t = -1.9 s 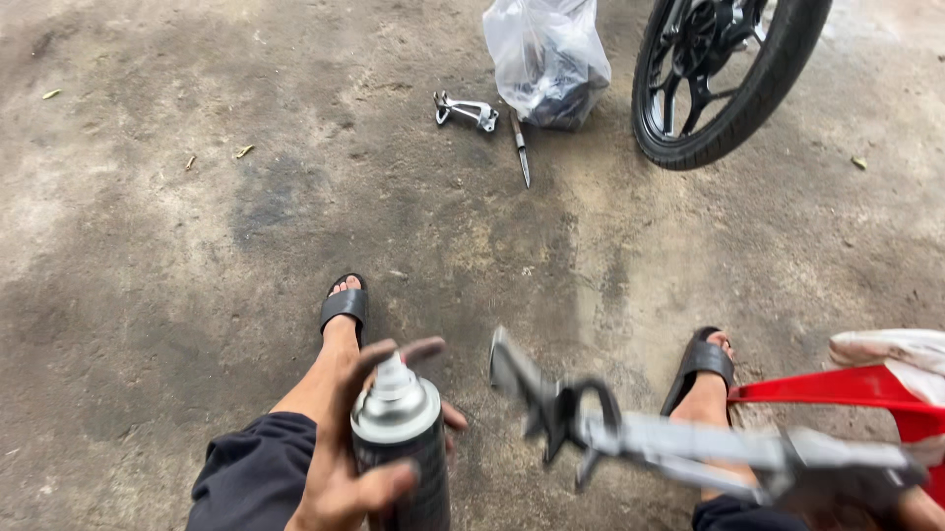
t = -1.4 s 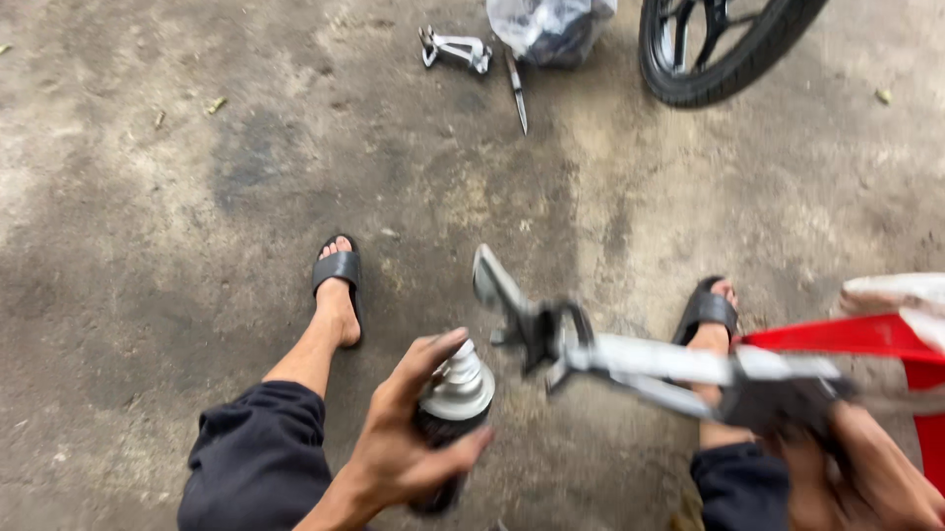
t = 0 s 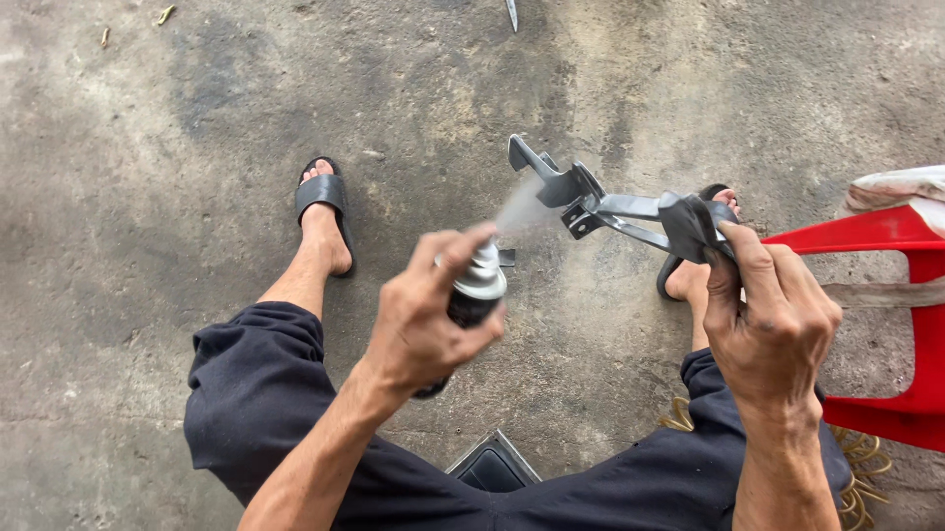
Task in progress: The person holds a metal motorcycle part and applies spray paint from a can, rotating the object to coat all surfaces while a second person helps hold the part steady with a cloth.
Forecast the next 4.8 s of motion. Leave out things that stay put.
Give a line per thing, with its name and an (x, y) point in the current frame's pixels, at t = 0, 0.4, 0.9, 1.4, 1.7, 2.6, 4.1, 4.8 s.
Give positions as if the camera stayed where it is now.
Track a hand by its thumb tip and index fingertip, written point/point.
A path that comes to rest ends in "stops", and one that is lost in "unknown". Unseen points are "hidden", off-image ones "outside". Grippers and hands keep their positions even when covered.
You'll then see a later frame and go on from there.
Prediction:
black spray paint can: (462, 310) (490, 354) (461, 318) (483, 315) (523, 348) (449, 316) (443, 335) (500, 322)
grey metal motorcycle footpeg bracket: (620, 211) (604, 210) (639, 210) (671, 203) (653, 202) (709, 222) (684, 190) (649, 172)
left hand: (499, 308)/(487, 226) (527, 364)/(541, 276) (488, 329)/(480, 249) (513, 328)/(513, 263) (534, 368)/(561, 300) (493, 326)/(471, 237) (488, 350)/(478, 258) (539, 321)/(518, 258)
right hand: (719, 246)/(728, 225) (675, 257)/(690, 235) (746, 224)/(758, 209) (792, 219)/(804, 199) (761, 216)/(765, 203) (821, 238)/(816, 225) (788, 226)/(786, 205) (759, 226)/(759, 237)

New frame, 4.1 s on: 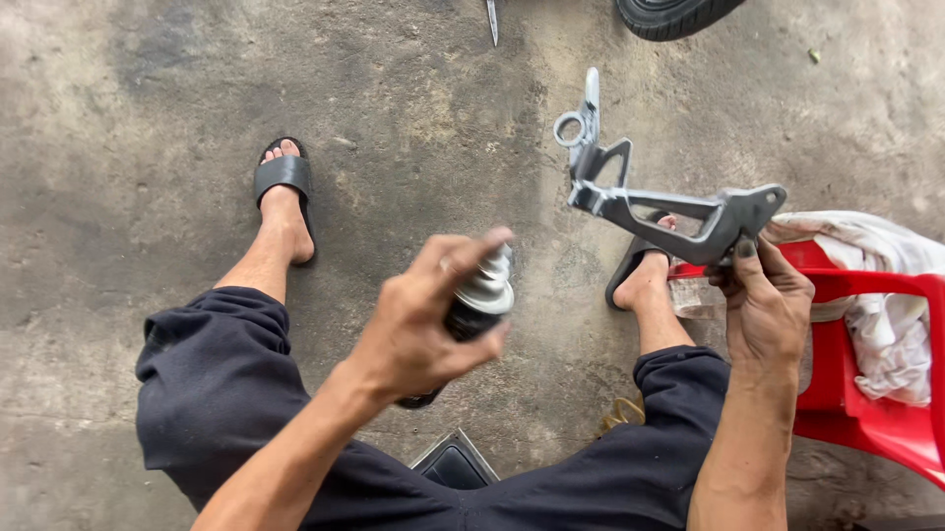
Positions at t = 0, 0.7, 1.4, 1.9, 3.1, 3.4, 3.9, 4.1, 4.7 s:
black spray paint can: (465, 322) (518, 312) (506, 334) (485, 309) (435, 326) (444, 341) (417, 298) (425, 313) (473, 272)
grey metal motorcycle footpeg bracket: (654, 209) (624, 190) (646, 190) (651, 188) (658, 240) (682, 192) (697, 189) (702, 191) (680, 149)
left hand: (504, 339)/(511, 248) (545, 315)/(550, 251) (530, 352)/(553, 274) (519, 317)/(521, 230) (486, 325)/(480, 219) (502, 345)/(507, 245) (478, 294)/(443, 175) (485, 309)/(473, 191) (519, 271)/(490, 184)
right hand: (738, 246)/(736, 229) (713, 246)/(712, 255) (728, 247)/(726, 251) (734, 250)/(734, 258) (749, 243)/(748, 245) (712, 256)/(702, 255) (702, 247)/(686, 250) (702, 249)/(683, 251) (685, 243)/(655, 232)

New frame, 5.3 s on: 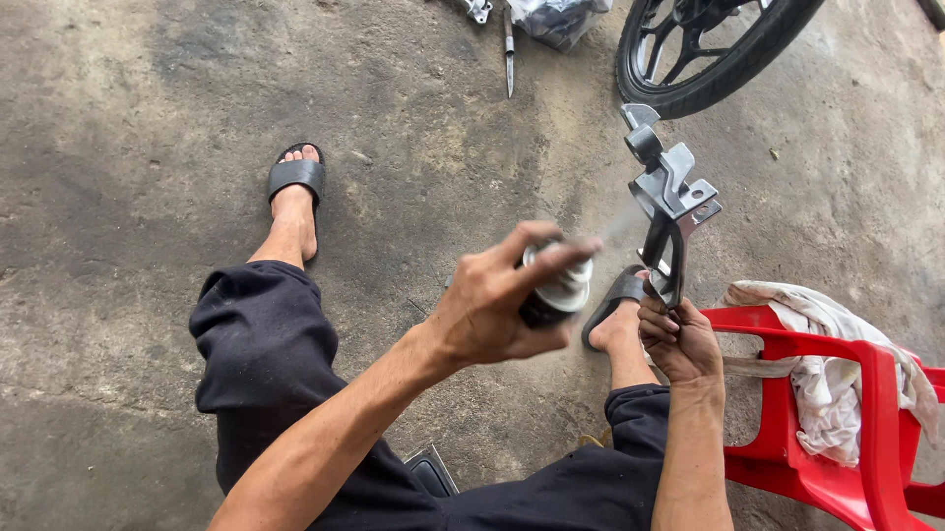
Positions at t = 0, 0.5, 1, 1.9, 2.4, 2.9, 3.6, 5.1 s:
black spray paint can: (543, 295) (546, 294) (540, 287) (537, 285) (578, 332) (559, 354) (567, 361) (487, 374)
grey metal motorcycle footpeg bracket: (669, 207) (682, 202) (682, 198) (657, 191) (625, 199) (627, 226) (612, 228) (592, 268)
left hand: (567, 319)/(592, 254) (567, 304)/(592, 256) (562, 299)/(583, 242) (557, 299)/(586, 256) (580, 348)/(628, 304) (583, 375)/(622, 304) (591, 376)/(614, 304) (516, 365)/(513, 295)
right hand: (670, 291)/(663, 295) (671, 290)/(651, 284) (671, 293)/(646, 282) (660, 296)/(649, 291) (652, 285)/(644, 286) (677, 275)/(672, 276) (663, 268)/(661, 261) (642, 269)/(646, 260)

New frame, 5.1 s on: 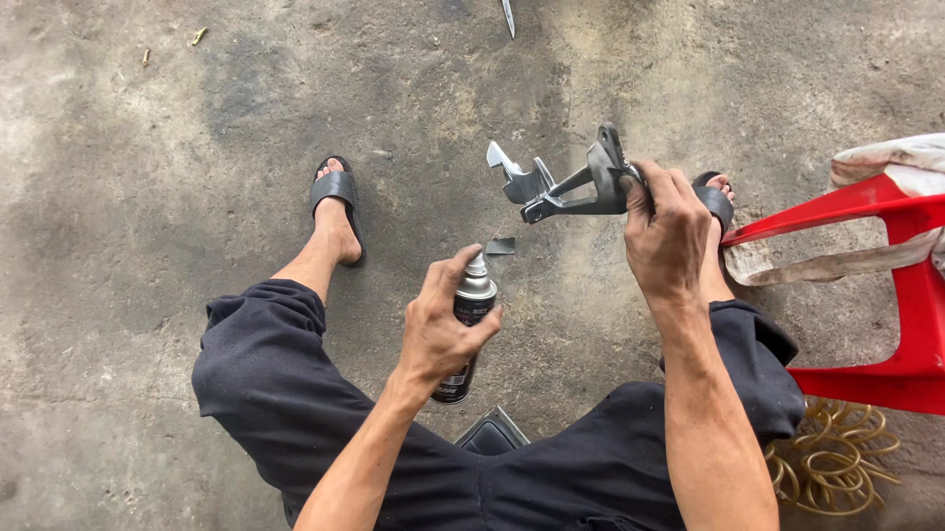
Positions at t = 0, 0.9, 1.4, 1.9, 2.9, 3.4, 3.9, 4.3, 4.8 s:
black spray paint can: (467, 324) (478, 325) (500, 297) (501, 298) (457, 335) (458, 322) (467, 319) (454, 347) (459, 360)
grey metal motorcycle footpeg bracket: (569, 189) (566, 207) (569, 231) (563, 224) (582, 224) (592, 221) (589, 224) (581, 223) (591, 225)
left hand: (499, 310)/(475, 241) (509, 312)/(480, 243) (532, 300)/(524, 232) (533, 300)/(525, 225) (495, 308)/(470, 231) (499, 311)/(472, 224) (506, 328)/(472, 244) (494, 346)/(473, 266) (499, 352)/(479, 279)
right hand: (624, 173)/(631, 161) (618, 188)/(618, 176) (612, 211)/(606, 199) (596, 213)/(593, 207) (664, 181)/(662, 170) (660, 187)/(658, 177) (675, 180)/(674, 172) (676, 175)/(677, 166) (688, 178)/(688, 171)

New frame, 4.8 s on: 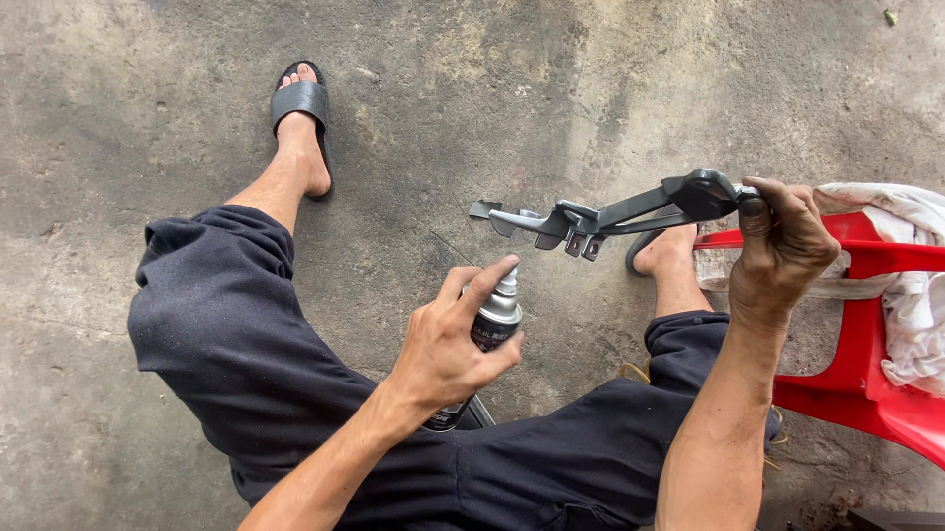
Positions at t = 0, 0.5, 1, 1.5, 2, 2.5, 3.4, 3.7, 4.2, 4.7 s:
black spray paint can: (480, 342) (538, 343) (548, 331) (519, 343) (507, 330) (474, 323) (496, 364) (512, 317) (385, 283) (332, 273)
grey metal motorcycle footpeg bracket: (628, 215) (619, 217) (615, 206) (612, 219) (617, 224) (618, 226) (641, 219) (640, 218) (674, 207) (686, 217)
left hand: (522, 339)/(517, 257) (564, 361)/(580, 288) (576, 344)/(576, 271) (560, 342)/(555, 252) (545, 330)/(545, 240) (510, 322)/(505, 240) (499, 391)/(552, 335) (526, 335)/(551, 277) (346, 236)/(382, 216) (358, 277)/(314, 191)
right hand: (748, 190)/(747, 181) (736, 191)/(736, 182) (717, 185)/(719, 176) (722, 197)/(724, 189) (711, 217)/(709, 206) (713, 218)/(714, 208) (744, 191)/(747, 183) (731, 189)/(733, 183) (802, 188)/(804, 180) (842, 213)/(855, 195)

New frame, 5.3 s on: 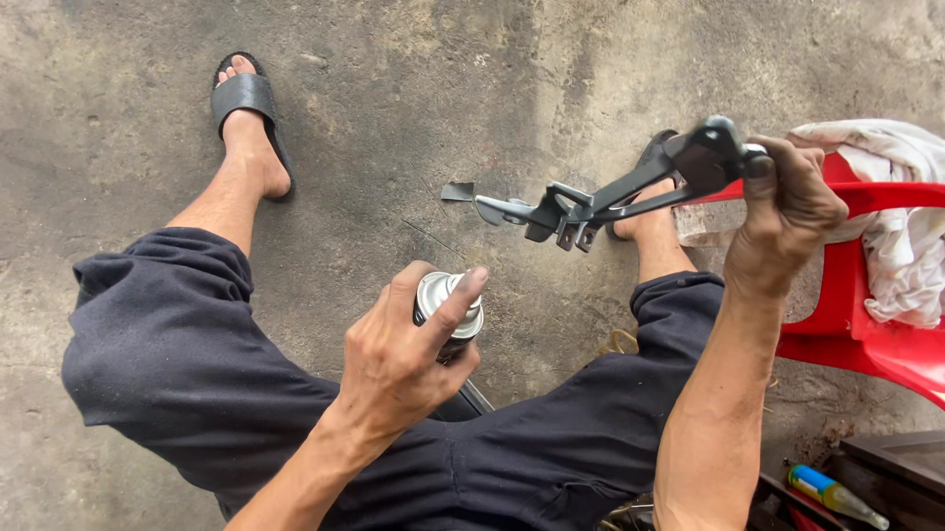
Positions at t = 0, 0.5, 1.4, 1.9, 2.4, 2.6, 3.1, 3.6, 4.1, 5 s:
black spray paint can: (446, 324) (503, 343) (532, 354) (526, 351) (438, 281) (474, 314) (445, 294) (421, 305) (436, 305) (417, 336)
grey metal motorcycle footpeg bracket: (620, 196) (613, 186) (619, 189) (606, 183) (592, 180) (586, 183) (597, 183) (609, 186) (617, 192) (582, 170)
left hand: (464, 328)/(480, 272) (512, 350)/(548, 301) (538, 373)/(565, 309) (539, 370)/(562, 298) (468, 264)/(443, 189) (504, 308)/(500, 226) (476, 290)/(453, 220) (453, 295)/(426, 228) (462, 311)/(448, 255) (448, 318)/(394, 240)
right hand: (755, 149)/(752, 140) (722, 142)/(721, 135) (690, 149)/(690, 142) (656, 155)/(662, 145) (650, 164)/(655, 150) (652, 162)/(654, 148) (674, 157)/(680, 141) (700, 144)/(698, 141) (725, 151)/(725, 142) (662, 189)/(669, 191)

